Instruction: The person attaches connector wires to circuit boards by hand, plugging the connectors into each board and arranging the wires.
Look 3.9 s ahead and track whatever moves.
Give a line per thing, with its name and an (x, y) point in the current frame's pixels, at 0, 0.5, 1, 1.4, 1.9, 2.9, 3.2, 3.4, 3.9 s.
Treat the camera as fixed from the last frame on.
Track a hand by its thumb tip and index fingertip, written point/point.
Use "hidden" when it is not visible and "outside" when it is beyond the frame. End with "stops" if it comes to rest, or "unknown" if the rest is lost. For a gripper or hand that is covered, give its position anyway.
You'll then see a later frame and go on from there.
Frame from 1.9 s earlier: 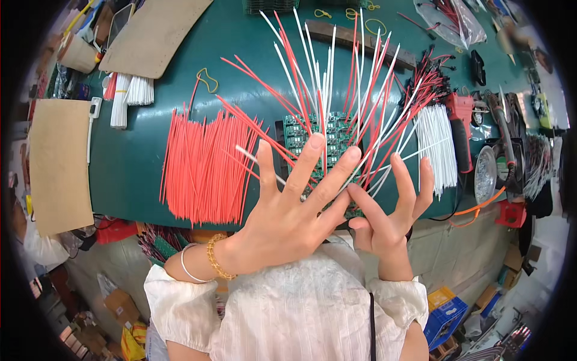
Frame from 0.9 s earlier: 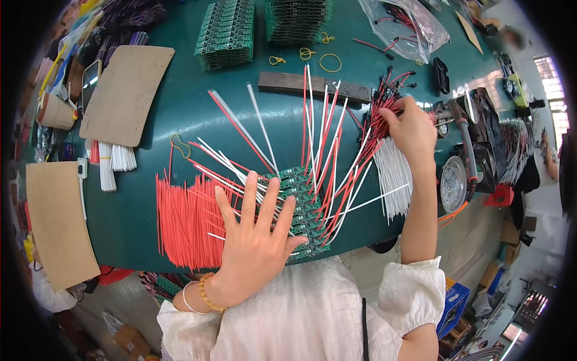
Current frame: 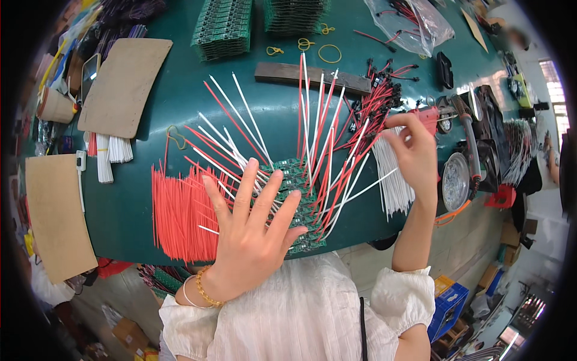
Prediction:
red and black wire with black plug: (382, 128) (372, 150) (350, 194) (297, 156) (290, 150) (277, 151) (268, 127) stops
left hand: (298, 230)/(290, 197) (314, 238)/(328, 226) (322, 219)/(325, 206) (290, 175)/(285, 168) unknown
right hand: (384, 134)/(390, 124) (453, 170)/(457, 165) (331, 205)/(346, 200) (302, 169)/(308, 164) (300, 155)/(303, 152) (329, 156)/(325, 144) (354, 123)/(373, 130) (352, 121)/(373, 128) (359, 123)/(369, 125)

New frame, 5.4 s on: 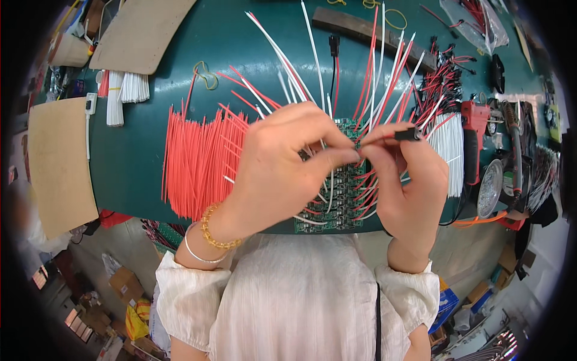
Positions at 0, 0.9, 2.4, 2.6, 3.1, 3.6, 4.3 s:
red and black wire with black plug: (388, 139) (361, 122) (335, 83) stops
red and black wire with black plug: hidden hidden hidden hidden (473, 213) (374, 143) (365, 138)
left hand: (340, 156)/(340, 148) (331, 134)/(329, 131) (349, 172)/(360, 153) (382, 237)/(405, 212) (406, 221)/(422, 191) (335, 151)/(339, 142) (331, 139)/(332, 133)
right hand: (364, 152)/(374, 150) (359, 134)/(362, 124) (430, 121)/(434, 126) (422, 124)/(424, 130) (450, 210)/(465, 202) (371, 152)/(383, 149) (361, 144)/(371, 141)

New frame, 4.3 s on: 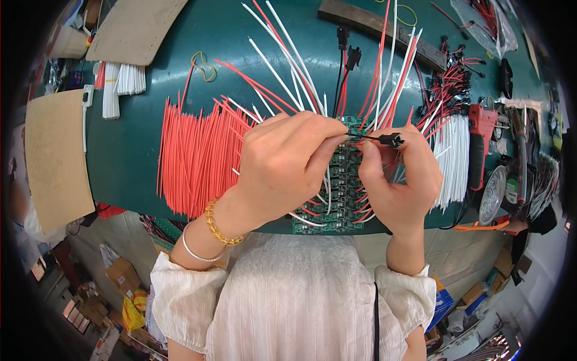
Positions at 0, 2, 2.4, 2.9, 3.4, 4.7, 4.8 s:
red and black wire with black plug: (371, 138) (360, 135) (359, 136) (327, 97) stops
red and black wire with black plug: hidden hidden hidden hidden (417, 193) (350, 142) (351, 142)
left hand: (335, 137)/(336, 131) (332, 139)/(335, 135) (337, 142)/(336, 136) (326, 132)/(316, 127) (358, 208)/(364, 190) (327, 158)/(326, 151) (327, 158)/(326, 151)
right hand: (366, 143)/(377, 141) (361, 139)/(370, 137) (365, 145)/(372, 137) (444, 117)/(446, 120) (376, 203)/(394, 197) (358, 149)/(360, 149) (359, 149)/(360, 149)

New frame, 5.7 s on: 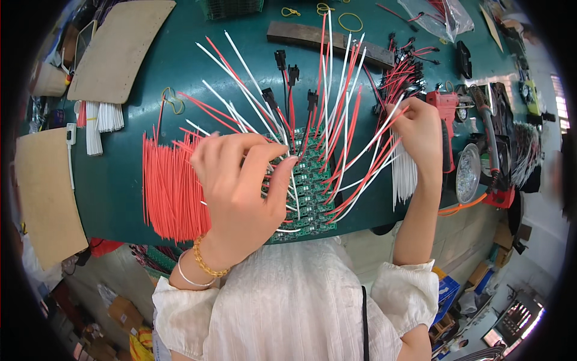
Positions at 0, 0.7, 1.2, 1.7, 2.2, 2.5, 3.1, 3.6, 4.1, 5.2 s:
red and black wire with black plug: hidden (380, 228) (370, 239) (359, 219) (326, 175) (326, 176) (317, 180) (307, 149) (295, 135) (295, 135)
left hand: (285, 161)/(280, 157) (343, 244)/(342, 232) (328, 248)/(326, 238) (321, 223)/(322, 215) (291, 184)/(289, 176) (287, 183)/(288, 175) (282, 188)/(283, 180) (288, 181)/(284, 179) (281, 189)/(279, 176) (299, 240)/(301, 234)
right hand: (393, 106)/(397, 113) (353, 230)/(358, 222) (330, 252)/(337, 236) (325, 221)/(337, 209) (317, 183)/(329, 178) (318, 184)/(330, 178) (315, 184)/(325, 180) (423, 184)/(427, 176) (379, 168)/(387, 174) (308, 238)/(312, 230)

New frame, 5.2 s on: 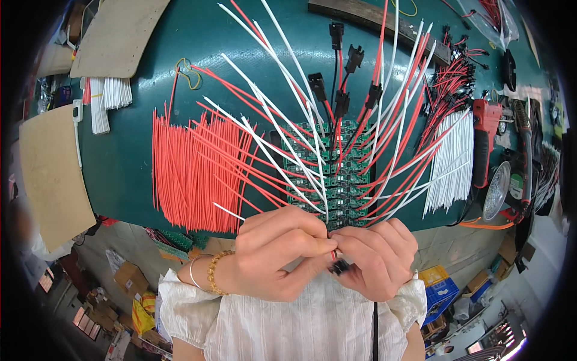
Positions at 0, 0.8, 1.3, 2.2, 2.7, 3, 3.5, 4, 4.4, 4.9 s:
red and black wire with black plug: (335, 256) (353, 274) (339, 255) (334, 239) (314, 148) stops
red and black wire with black plug: hidden hidden hidden hidden hidden (452, 211) (348, 279) (338, 261) (335, 258) (329, 203)
left hand: (327, 247)/(332, 245) (323, 258)/(338, 241) (310, 242)/(323, 224) (313, 228)/(321, 222) (311, 203)/(312, 199) (366, 263)/(374, 251) (326, 260)/(341, 247) (315, 240)/(324, 226) (317, 235)/(324, 225) (321, 216)/(322, 210)
right hand: (335, 243)/(344, 240) (347, 240)/(355, 225) (352, 228)/(347, 207) (362, 227)/(362, 215) (428, 165)/(430, 173) (426, 230)/(427, 237) (344, 246)/(356, 244) (334, 233)/(341, 219) (334, 231)/(341, 219) (394, 207)/(404, 201)

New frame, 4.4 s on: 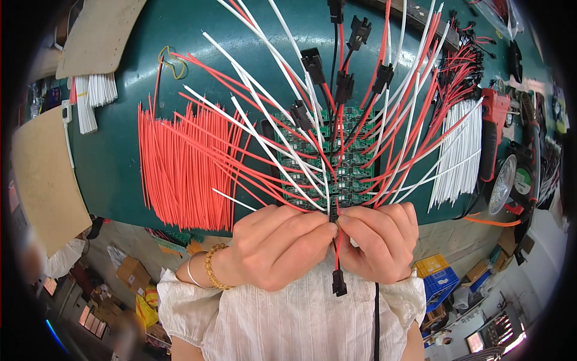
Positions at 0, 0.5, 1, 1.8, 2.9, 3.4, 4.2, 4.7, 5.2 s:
red and black wire with black plug: (337, 258) (330, 199) (339, 135) stops
red and black wire with black plug: hidden hidden (446, 152) (366, 286) (323, 206) (336, 176) stops
red and black wire with black plug: hidden hidden hidden hidden hidden (449, 189) (377, 286) (350, 271) (352, 266)
left hand: (318, 232)/(325, 222) (321, 212)/(322, 206) (316, 225)/(315, 221) (336, 261)/(348, 251) (327, 220)/(325, 219) (344, 254)/(343, 252) (333, 265)/(345, 260) (312, 253)/(327, 243) (312, 247)/(328, 236)
right hand: (335, 226)/(344, 214) (399, 200)/(410, 194) (434, 184)/(435, 197) (355, 259)/(364, 259) (417, 207)/(420, 202) (436, 196)/(435, 202) (351, 264)/(357, 269) (353, 252)/(350, 251) (351, 244)/(349, 243)

